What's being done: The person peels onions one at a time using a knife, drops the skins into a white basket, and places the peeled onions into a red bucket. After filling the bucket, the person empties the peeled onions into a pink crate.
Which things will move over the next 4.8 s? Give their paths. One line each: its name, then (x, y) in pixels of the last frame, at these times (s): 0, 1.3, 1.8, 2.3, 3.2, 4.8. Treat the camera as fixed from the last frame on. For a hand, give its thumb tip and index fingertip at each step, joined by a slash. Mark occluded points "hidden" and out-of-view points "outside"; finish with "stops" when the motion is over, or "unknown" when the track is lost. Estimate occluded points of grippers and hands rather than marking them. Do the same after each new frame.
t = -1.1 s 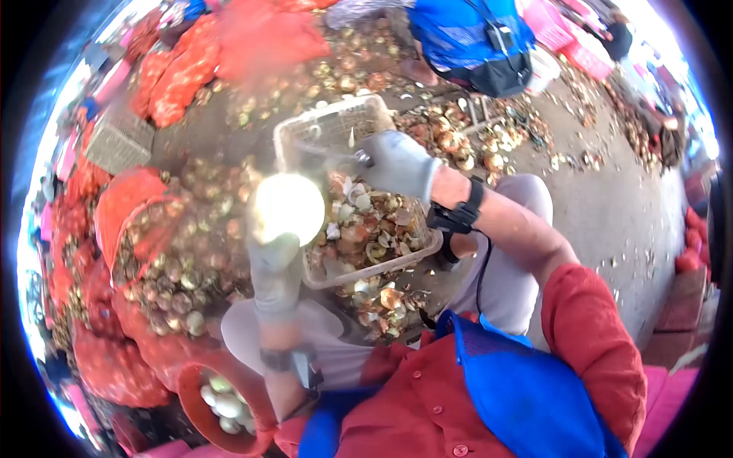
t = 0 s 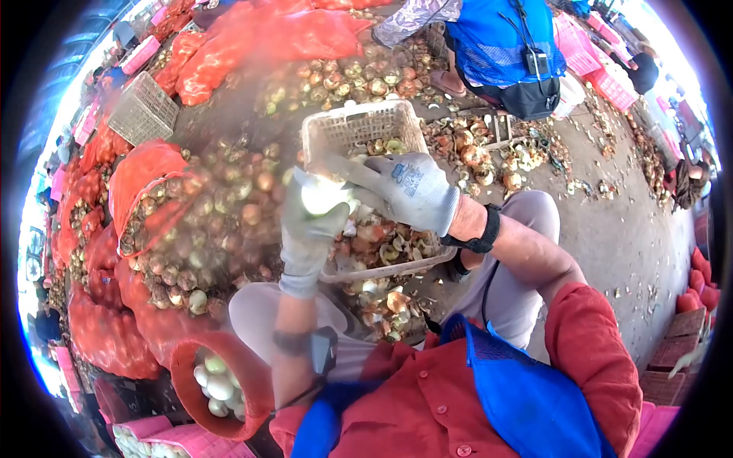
peeled white onion: (322, 192) (207, 200) (221, 202) (239, 207) (145, 336) hidden
curved knife: hidden (254, 225) (274, 124) (246, 191) (269, 135) (366, 110)
left hand: (342, 199)/(328, 172) (220, 208)/(212, 171) (197, 226)/(231, 174) (239, 240)/(236, 172) (150, 363)/(144, 307) (272, 149)/(266, 134)
right hand: (363, 194)/(338, 160) (280, 224)/(253, 158) (275, 154)/(264, 124) (281, 211)/(267, 156) (294, 166)/(309, 178) (381, 136)/(354, 134)

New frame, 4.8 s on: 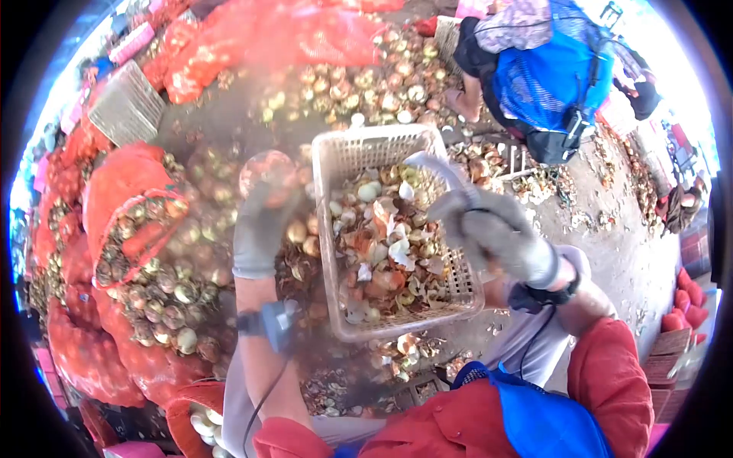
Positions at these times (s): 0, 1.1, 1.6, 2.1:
curved knife: (451, 176) (400, 286) (441, 243) hidden
brown-skinned onion: (267, 176) (354, 260) (320, 245) (373, 250)
left hand: (289, 190)/(277, 165) (348, 280)/(325, 232) (340, 264)/(301, 216) (392, 290)/(368, 243)
right hand: (470, 219)/(431, 206) (399, 300)/(386, 323) (447, 289)/(421, 256) (433, 238)/(413, 211)

